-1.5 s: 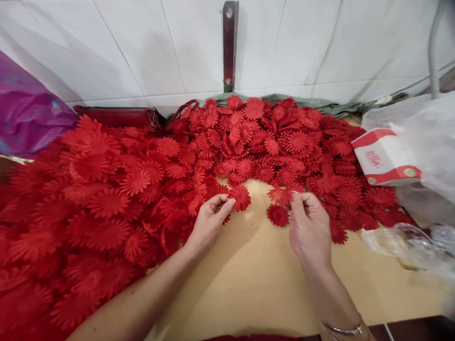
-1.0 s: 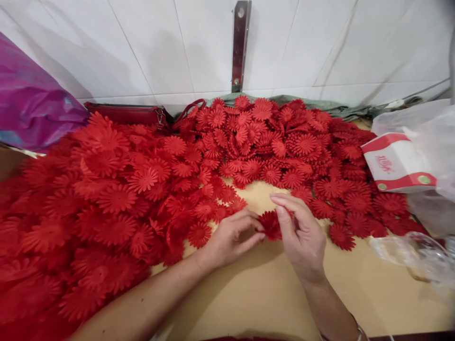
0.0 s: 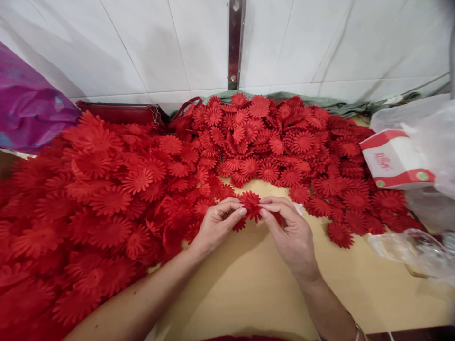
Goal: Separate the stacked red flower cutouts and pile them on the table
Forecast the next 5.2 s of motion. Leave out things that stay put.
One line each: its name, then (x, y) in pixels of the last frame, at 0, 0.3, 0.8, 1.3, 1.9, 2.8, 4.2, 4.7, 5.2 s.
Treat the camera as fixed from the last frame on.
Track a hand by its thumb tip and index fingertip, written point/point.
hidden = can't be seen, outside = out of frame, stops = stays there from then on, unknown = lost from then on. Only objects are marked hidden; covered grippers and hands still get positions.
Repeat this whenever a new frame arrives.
red flower cutout stack: (250, 206) (250, 206) (249, 207) (250, 205) (251, 205) (243, 197) (249, 202) (248, 200) (235, 190)
left hand: (248, 211)/(249, 213) (249, 211)/(247, 213) (253, 215)/(247, 218) (253, 216)/(247, 216) (250, 212)/(244, 213) (240, 204)/(237, 203) (252, 218)/(245, 211) (252, 217)/(242, 208) (241, 205)/(235, 197)
right hand: (263, 211)/(259, 211) (265, 209)/(260, 212) (260, 211)/(258, 217) (258, 212)/(255, 214) (281, 202)/(274, 206) (276, 201)/(282, 198) (254, 211)/(259, 212) (249, 214)/(257, 211) (271, 206)/(274, 205)

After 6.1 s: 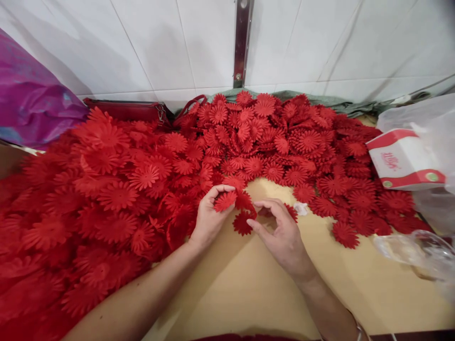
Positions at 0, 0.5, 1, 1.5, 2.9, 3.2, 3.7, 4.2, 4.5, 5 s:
red flower cutout stack: (243, 201) (269, 199) (256, 202) (251, 204) (251, 209) (256, 209) (246, 196) (247, 197) (234, 213) (236, 200)
red flower cutout: (225, 200) (209, 168) hidden hidden hidden hidden hidden hidden hidden hidden
red flower cutout: hidden hidden hidden hidden hidden hidden (286, 211) (292, 200) (275, 228) (236, 296)
left hand: (236, 199)/(233, 190) (223, 195)/(220, 178) (254, 212)/(253, 213) (256, 213)/(246, 218) (257, 215)/(254, 204) (252, 209)/(249, 212) (235, 196)/(233, 197) (238, 198)/(236, 200) (254, 212)/(252, 213) (242, 203)/(242, 196)
right hand: (249, 219)/(254, 208) (272, 209)/(270, 204) (265, 209)/(266, 198) (261, 213)/(259, 211) (259, 211)/(259, 217) (260, 211)/(263, 225) (297, 197)/(291, 214) (302, 196)/(294, 196) (255, 232)/(261, 194) (268, 209)/(268, 207)

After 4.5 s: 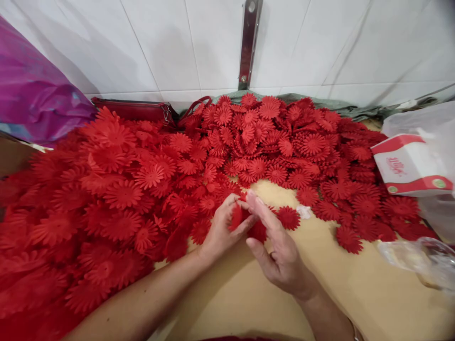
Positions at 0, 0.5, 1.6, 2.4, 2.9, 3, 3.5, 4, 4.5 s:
red flower cutout stack: (237, 214) (239, 202) (249, 211) hidden hidden hidden hidden hidden hidden
red flower cutout: (257, 231) (257, 231) (257, 231) (259, 228) (292, 220) (291, 221) hidden hidden hidden
red flower cutout: (280, 231) (239, 298) (239, 298) (239, 298) hidden hidden hidden hidden hidden
red flower cutout stack: hidden hidden hidden hidden (245, 197) (231, 191) (244, 188) (247, 194) (254, 191)
left hand: (257, 214)/(255, 215) (246, 204)/(246, 197) (256, 217)/(259, 207) outside (252, 204)/(255, 195) (239, 194)/(242, 185) (246, 194)/(236, 180) (254, 202)/(243, 185) (249, 196)/(241, 182)
right hand: (259, 234)/(266, 196) (272, 211)/(272, 209) (261, 214)/(269, 211) (273, 209)/(267, 207) (309, 200)/(300, 197) (301, 200)/(294, 198) (255, 196)/(257, 183) (256, 201)/(259, 196) (266, 198)/(272, 195)

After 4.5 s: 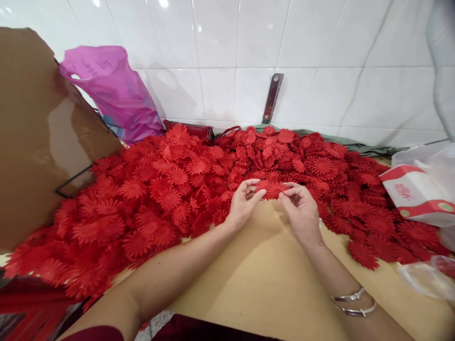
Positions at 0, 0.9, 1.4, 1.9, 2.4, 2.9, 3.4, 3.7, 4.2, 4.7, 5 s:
red flower cutout stack: (271, 189) (272, 195) (268, 193) (270, 191) (261, 185) (267, 190) (284, 196) (285, 190) (274, 195) (270, 192) (271, 192)
red flower cutout: hidden hidden hidden hidden hidden hidden (263, 171) (266, 173) (267, 193) stops
left hand: (267, 191)/(261, 182) (271, 194)/(270, 194) (270, 192)/(262, 200) (270, 190)/(268, 199) (259, 184)/(256, 194) (271, 192)/(263, 200) (261, 185)/(259, 191) (256, 187)/(259, 190) (271, 195)/(269, 191) stops
right hand: (281, 194)/(286, 195) (276, 194)/(280, 191) (283, 192)/(283, 188) (279, 194)/(276, 195) (284, 198)/(280, 184) (276, 194)/(272, 195) (289, 194)/(285, 196) (291, 187)/(282, 197) (281, 197)/(276, 195) (276, 193)/(274, 199) (279, 191)/(279, 202)

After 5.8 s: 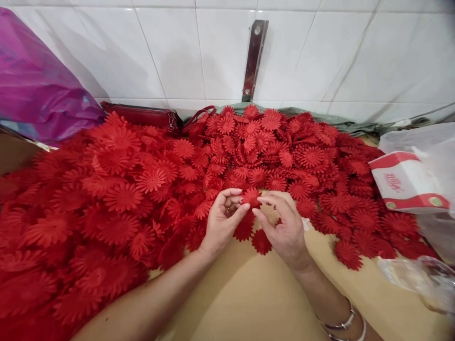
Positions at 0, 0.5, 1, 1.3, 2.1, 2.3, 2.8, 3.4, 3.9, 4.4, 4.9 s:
red flower cutout: hidden hidden hidden hidden hidden hidden hidden hidden (274, 195) (267, 205) hidden
left hand: (249, 204)/(239, 193) (257, 210)/(249, 192) (254, 208)/(253, 198) (253, 208)/(252, 202) (252, 207)/(252, 200) (252, 207)/(250, 198) (254, 209)/(247, 194) (256, 208)/(246, 197) (242, 200)/(243, 194) (243, 199)/(242, 193) (250, 205)/(244, 192)
right hand: (258, 208)/(258, 201) (260, 205)/(265, 194) (256, 208)/(254, 195) (257, 209)/(252, 200) (261, 208)/(258, 194) (261, 208)/(260, 193) (258, 208)/(254, 200) (269, 201)/(267, 204) (290, 189)/(272, 191) (266, 200)/(263, 202) (260, 207)/(259, 201)

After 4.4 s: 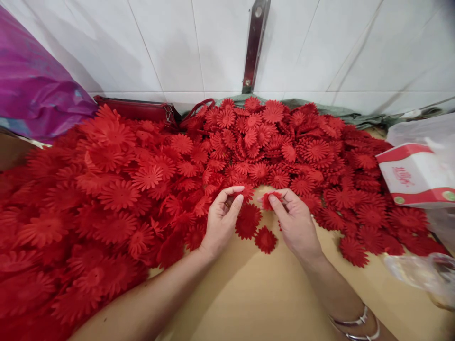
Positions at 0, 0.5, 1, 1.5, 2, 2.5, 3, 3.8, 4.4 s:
red flower cutout stack: (245, 192) (251, 194) (251, 200) (256, 203) (249, 194) (244, 189) (257, 200) (252, 198) (250, 199)
left hand: (244, 196)/(243, 189) (251, 201)/(245, 188) (256, 206)/(247, 193) (258, 206)/(249, 194) (246, 199)/(239, 189) (242, 196)/(233, 187) (258, 207)/(250, 196) (255, 205)/(244, 193) (256, 204)/(245, 196)
right hand: (268, 196)/(265, 198) (261, 204)/(261, 197) (262, 203)/(259, 205) (266, 200)/(264, 207) (285, 190)/(283, 194) (254, 212)/(252, 211) (262, 201)/(263, 199) (257, 206)/(257, 198) (257, 206)/(252, 209)

